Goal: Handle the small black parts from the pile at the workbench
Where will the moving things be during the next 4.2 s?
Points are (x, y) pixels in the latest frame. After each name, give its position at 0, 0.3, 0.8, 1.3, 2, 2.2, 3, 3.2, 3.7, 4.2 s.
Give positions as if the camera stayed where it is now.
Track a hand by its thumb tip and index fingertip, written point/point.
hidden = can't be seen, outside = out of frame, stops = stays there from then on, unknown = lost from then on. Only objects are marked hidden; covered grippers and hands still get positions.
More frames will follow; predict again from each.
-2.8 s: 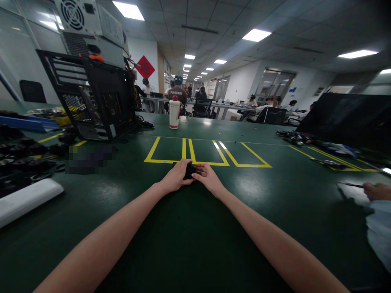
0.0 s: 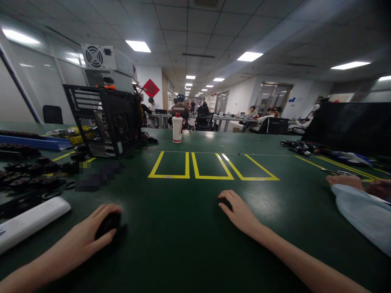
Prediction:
small black plastic part: (109, 224) (186, 192) (202, 186) (203, 197) (201, 193) stops
left hand: (114, 231)/(124, 211) (192, 200)/(194, 186) (209, 195)/(207, 179) (208, 210)/(209, 184) (204, 202)/(207, 182) stops
right hand: (223, 204)/(218, 199) (203, 188)/(201, 186) (207, 185)/(205, 182) (207, 198)/(207, 190) (206, 193)/(205, 188) (205, 195)/(204, 187) (203, 193)/(201, 184) (203, 196)/(201, 186) (204, 195)/(201, 186) (203, 192)/(201, 185)

